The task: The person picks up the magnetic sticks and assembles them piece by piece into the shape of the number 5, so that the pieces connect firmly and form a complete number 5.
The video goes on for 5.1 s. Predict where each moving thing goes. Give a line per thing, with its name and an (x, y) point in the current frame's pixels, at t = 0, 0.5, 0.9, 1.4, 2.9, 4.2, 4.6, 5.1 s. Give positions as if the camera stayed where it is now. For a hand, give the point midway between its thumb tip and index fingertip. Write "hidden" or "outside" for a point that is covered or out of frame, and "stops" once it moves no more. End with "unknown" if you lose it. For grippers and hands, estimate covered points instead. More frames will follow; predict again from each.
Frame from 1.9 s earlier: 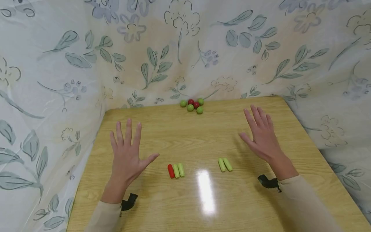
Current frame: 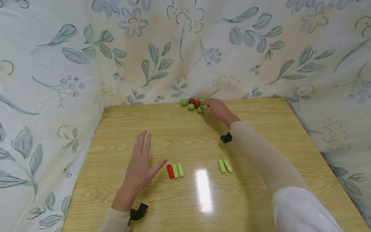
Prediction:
green magnetic ball: (201, 110) (201, 111) (200, 113) (201, 120) stops
light green magnetic stick: (180, 170) (180, 170) (180, 170) (181, 171) (189, 126) (193, 121) stops
left hand: (159, 147) (160, 145) (168, 156) (184, 173) (190, 127) (194, 121) (194, 119) (195, 107)
right hand: (203, 109) (201, 112) (201, 114) (201, 121) stops

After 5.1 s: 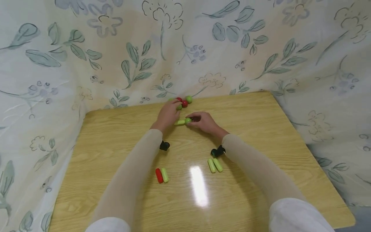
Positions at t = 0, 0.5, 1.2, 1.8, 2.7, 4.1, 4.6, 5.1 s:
green magnetic ball: (179, 107) (179, 108) (175, 113) (166, 115) (170, 123) stops
left hand: (181, 107) (181, 109) (177, 112) (168, 116) (173, 122) stops
right hand: (187, 121) (187, 121) (187, 121) (187, 121) (187, 120) (217, 141) (219, 161) (217, 165)

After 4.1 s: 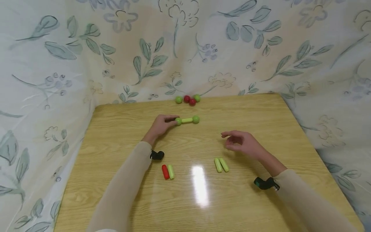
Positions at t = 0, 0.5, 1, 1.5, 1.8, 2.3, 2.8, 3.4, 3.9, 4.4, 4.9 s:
light green magnetic stick: (224, 165) (224, 165) (224, 164) (224, 161) (221, 151) (205, 138) (193, 131) (185, 130) (182, 130) stops
right hand: (225, 141) (227, 161) (225, 165) (225, 163) (223, 153) (207, 140) (195, 132) (186, 131) (182, 131) stops

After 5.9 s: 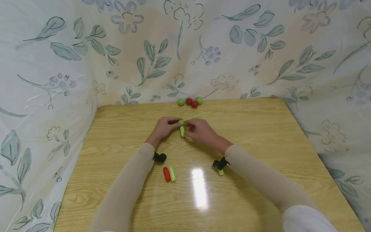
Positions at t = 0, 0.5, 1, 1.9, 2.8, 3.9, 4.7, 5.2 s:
green magnetic ball: (199, 101) (199, 101) (199, 101) (201, 101) (205, 104) (205, 108) (202, 118) (196, 127)
right hand: (185, 128) (201, 106) (204, 98) (202, 101) (206, 104) (207, 108) (204, 118) (198, 128)

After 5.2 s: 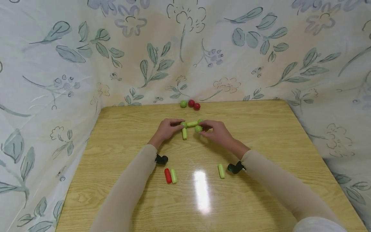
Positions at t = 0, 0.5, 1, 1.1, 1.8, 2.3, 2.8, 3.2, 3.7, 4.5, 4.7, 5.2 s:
green magnetic ball: (198, 129) (194, 139) (188, 143) (187, 142) stops
light green magnetic stick: (221, 171) (221, 171) (221, 171) (221, 171) (221, 171) (221, 171) (221, 171) (221, 171) (221, 171) (217, 163) (215, 161) (208, 145)
left hand: (186, 124) (186, 123) (186, 123) (186, 123) (186, 123) (186, 123) (184, 121) (182, 128) (188, 139) stops
right hand: (200, 130) (195, 140) (190, 144) (189, 144) (189, 142) (190, 142) (205, 140) (217, 145) (220, 159) (218, 165) (217, 162) (209, 147)

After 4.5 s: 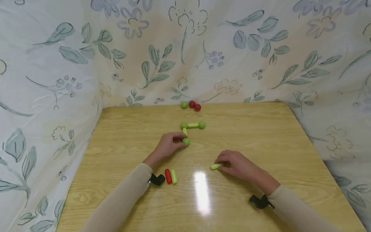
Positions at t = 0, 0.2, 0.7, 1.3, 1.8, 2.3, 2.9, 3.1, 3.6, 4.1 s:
light green magnetic stick: (216, 166) (214, 164) (207, 148) (199, 141) (196, 142) stops
right hand: (218, 168) (217, 165) (209, 149) (201, 142) (197, 142) (197, 143) (197, 142) (198, 138) (195, 106) (185, 104)

